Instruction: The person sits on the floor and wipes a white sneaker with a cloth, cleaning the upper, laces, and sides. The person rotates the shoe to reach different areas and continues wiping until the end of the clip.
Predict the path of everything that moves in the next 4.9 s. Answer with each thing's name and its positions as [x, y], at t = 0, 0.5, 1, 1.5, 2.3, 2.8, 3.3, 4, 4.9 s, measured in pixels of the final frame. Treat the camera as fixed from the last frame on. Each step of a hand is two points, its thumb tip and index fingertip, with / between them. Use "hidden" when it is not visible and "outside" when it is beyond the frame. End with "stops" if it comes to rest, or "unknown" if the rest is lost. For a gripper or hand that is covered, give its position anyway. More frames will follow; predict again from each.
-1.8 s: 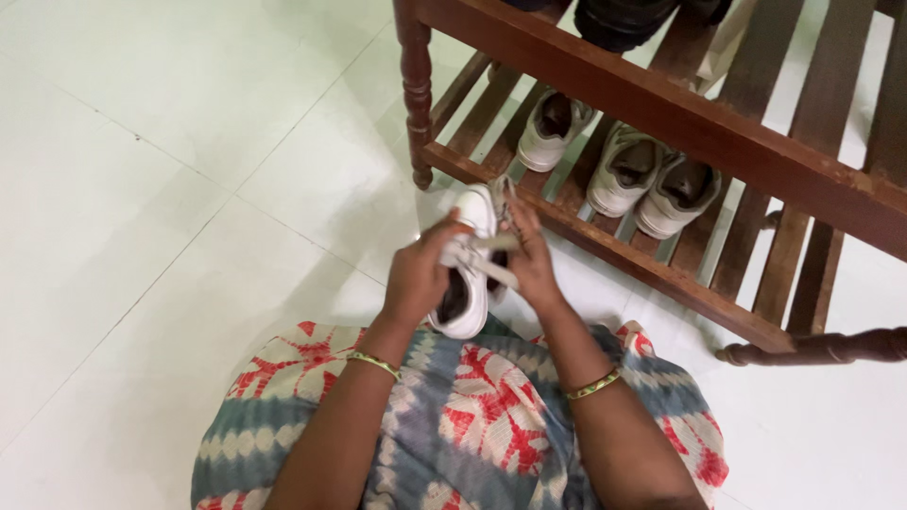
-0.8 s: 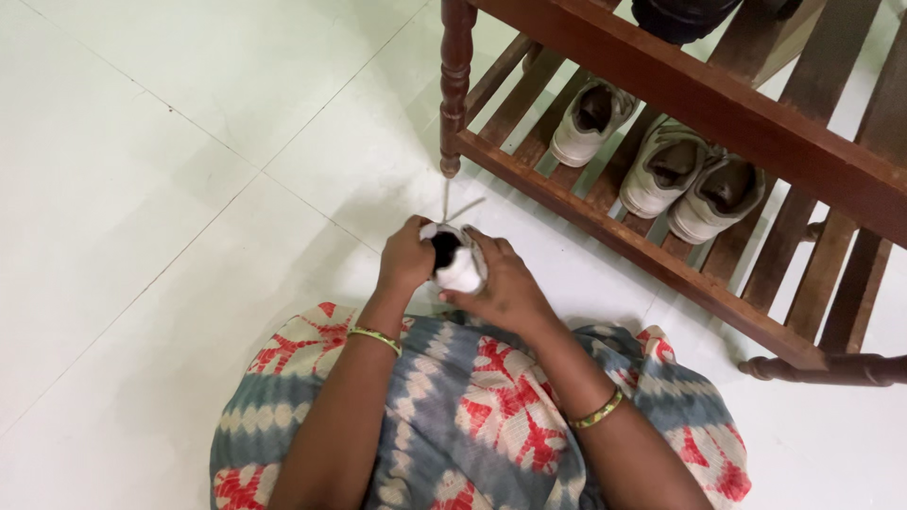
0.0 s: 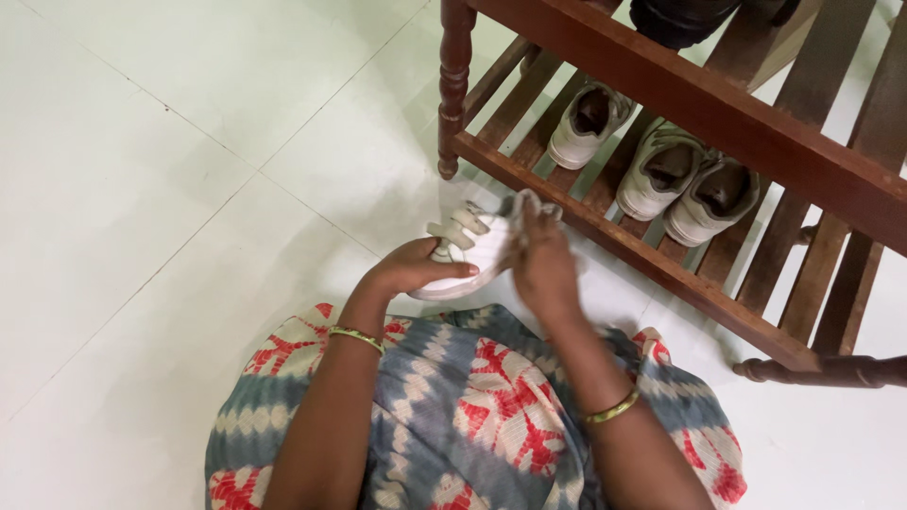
white sneaker: [471, 252] [467, 238] [492, 232] [470, 236] [475, 238] [476, 244] [453, 211] [460, 225] [452, 233]
grey cloth: [527, 215] [506, 248] [463, 227] [466, 272] [536, 231] [535, 213] [511, 264] hidden [527, 254]
left hand: [470, 272]/[459, 254] [461, 275]/[445, 236] [450, 281]/[450, 233] [446, 272]/[442, 241] [462, 266]/[453, 233] [466, 270]/[460, 234] [381, 188]/[406, 179] [418, 204]/[463, 205] [427, 204]/[443, 203]
right hand: [516, 246]/[531, 197] [499, 254]/[518, 213] [463, 276]/[462, 215] [474, 291]/[462, 256] [542, 227]/[548, 214] [534, 215]/[544, 198] [516, 231]/[507, 207] [496, 242]/[490, 210] [548, 218]/[539, 204]

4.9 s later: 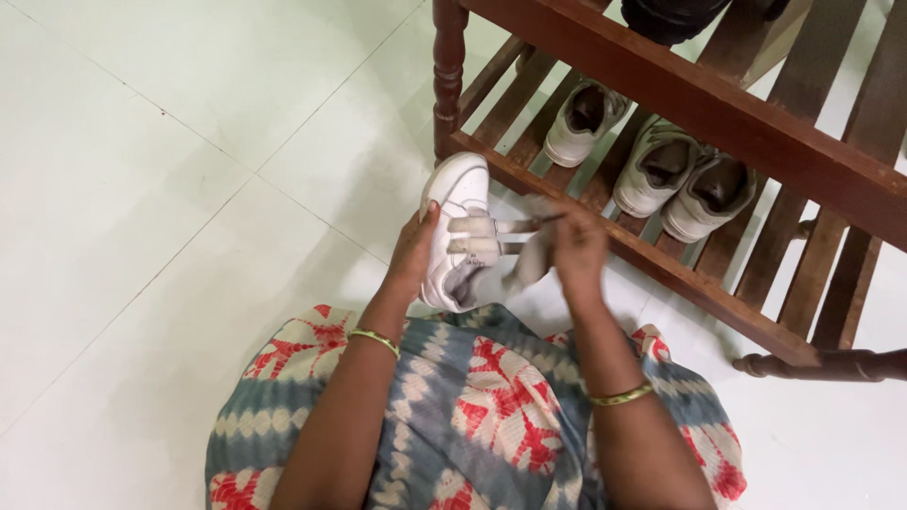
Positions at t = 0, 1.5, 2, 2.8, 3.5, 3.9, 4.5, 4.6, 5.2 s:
white sneaker: [458, 231] [472, 255] [469, 240] [449, 235] [441, 241] [441, 242] [454, 257] [455, 259] [450, 240]
grey cloth: [533, 252] [499, 200] [530, 214] [474, 259] [468, 261] [464, 260] [464, 268] [463, 269] [463, 276]
left hand: [433, 203]/[448, 201] [452, 228]/[469, 242] [428, 209]/[467, 218] [413, 205]/[452, 212] [409, 209]/[444, 216] [409, 212]/[441, 219] [434, 218]/[452, 222] [442, 221]/[447, 224] [424, 211]/[448, 217]
right hand: [553, 216]/[545, 201] [498, 239]/[489, 205] [525, 220]/[516, 196] [482, 283]/[464, 246] [478, 291]/[453, 274] [468, 286]/[455, 264] [469, 306]/[463, 301] [472, 309]/[465, 299] [465, 292]/[450, 272]

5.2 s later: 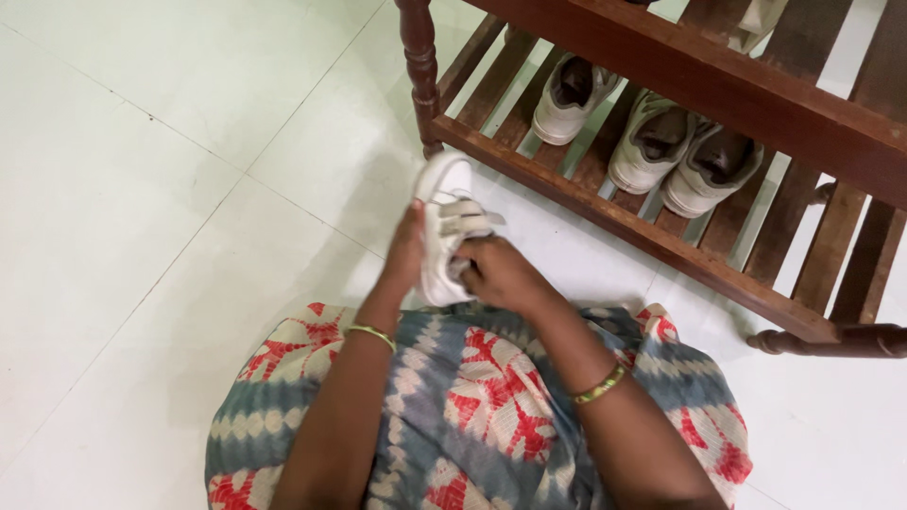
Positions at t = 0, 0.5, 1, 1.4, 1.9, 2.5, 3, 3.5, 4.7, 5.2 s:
white sneaker: [446, 228] [412, 214] [441, 217] [441, 221] [431, 213] [439, 228] [448, 236] [447, 229] [437, 220] [473, 259]
grey cloth: [461, 264] [515, 248] [486, 288] [505, 266] [465, 284] [474, 257] [462, 280] [460, 246] [479, 254] [468, 229]
left hand: [416, 200]/[445, 205] [368, 196]/[402, 188] [405, 200]/[421, 187] [402, 197]/[439, 188] [390, 197]/[426, 189] [398, 206]/[433, 203] [415, 205]/[450, 212] [406, 198]/[442, 203] [396, 195]/[429, 191] [452, 220]/[477, 225]
right hand: [464, 280]/[448, 261] [523, 199]/[506, 223] [466, 237]/[464, 233] [496, 222]/[483, 225] [461, 230]/[450, 237] [479, 227]/[468, 227] [472, 285]/[457, 266] [491, 286]/[455, 270] [499, 243]/[478, 236] [502, 230]/[489, 210]

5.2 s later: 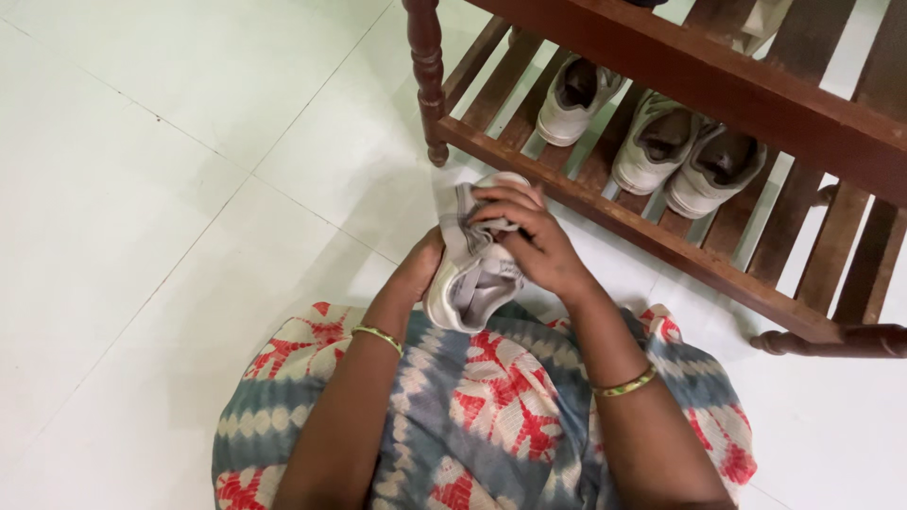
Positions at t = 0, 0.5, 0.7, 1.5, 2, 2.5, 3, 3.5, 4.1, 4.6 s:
white sneaker: [475, 258] [469, 250] [440, 214] [428, 211] [415, 191] [437, 193] [482, 241] [490, 250] [405, 204] [384, 201]
grey cloth: [471, 227] [516, 164] [503, 204] [478, 227] [449, 233] [432, 221] [510, 185] [527, 177] [466, 229] [453, 241]
left hand: [454, 218]/[478, 223] [439, 210]/[474, 229] [398, 191]/[441, 188] [377, 210]/[407, 192] [408, 194]/[401, 189] [434, 212]/[421, 196] [465, 222]/[477, 205] [449, 207]/[494, 219] [363, 199]/[408, 177] [335, 211]/[361, 183]
right hand: [505, 228]/[492, 208] [528, 198]/[530, 176] [485, 223]/[479, 202] [483, 232]/[477, 207] [471, 249]/[482, 218] [425, 269]/[422, 222] [500, 207]/[527, 161] [525, 206]/[517, 168] [470, 244]/[461, 211] [458, 254]/[454, 216]

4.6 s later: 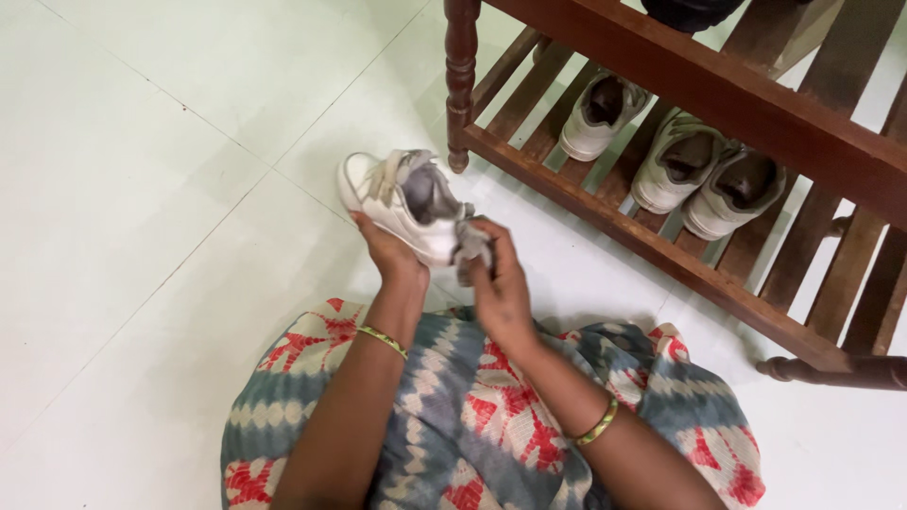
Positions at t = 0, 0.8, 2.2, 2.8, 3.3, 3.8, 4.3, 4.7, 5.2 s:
white sneaker: [401, 205] [495, 217] [420, 203] [441, 213] [456, 217] [441, 189] [416, 186] [502, 205] [496, 205]
grey cloth: [472, 249] [495, 219] [480, 240] [488, 230] [504, 236] [534, 239] [497, 245] [488, 221] [489, 209]
left hand: [353, 213]/[379, 187] [473, 217]/[484, 201] [396, 197]/[433, 188] [418, 200]/[453, 195] [412, 206]/[459, 193] [384, 199]/[416, 182] [419, 202]/[411, 187] [491, 228]/[482, 195] [475, 231]/[476, 219]
right hand: [476, 263]/[475, 225] [489, 250]/[473, 218] [480, 248]/[477, 212] [494, 245]/[487, 213] [504, 236]/[496, 215] [523, 220]/[523, 207] [501, 255]/[491, 219] [490, 241]/[485, 201] [492, 240]/[472, 206]

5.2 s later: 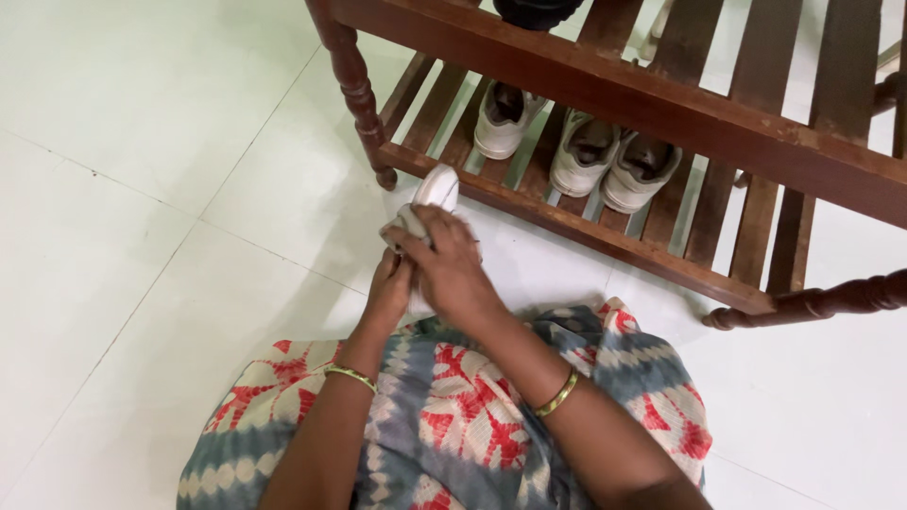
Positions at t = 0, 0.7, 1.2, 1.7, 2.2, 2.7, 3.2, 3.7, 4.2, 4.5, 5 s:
white sneaker: [429, 220] [435, 240] [392, 215] [440, 242] [427, 245] [350, 225] [425, 204] [442, 231] [452, 250] [417, 226] [433, 241]
grey cloth: [408, 228] [481, 199] [441, 232] [483, 189] [473, 192] [400, 257] [411, 235] [421, 214] [474, 197] [467, 186] [481, 192]
left hand: [412, 249]/[415, 236] [392, 232]/[430, 233] [357, 227]/[393, 212] [404, 238]/[442, 237] [399, 242]/[438, 240] [317, 234]/[344, 209] [411, 240]/[402, 215] [416, 245]/[429, 240] [413, 240]/[441, 236] [383, 236]/[419, 230] [407, 243]/[444, 246]
right hand: [418, 257]/[390, 228] [481, 201]/[469, 169] [440, 240]/[437, 202] [476, 204]/[476, 166] [479, 212]/[473, 166] [408, 267]/[401, 240] [427, 257]/[411, 225] [436, 250]/[415, 216] [492, 217]/[458, 201] [475, 213]/[463, 176] [489, 199]/[481, 169]

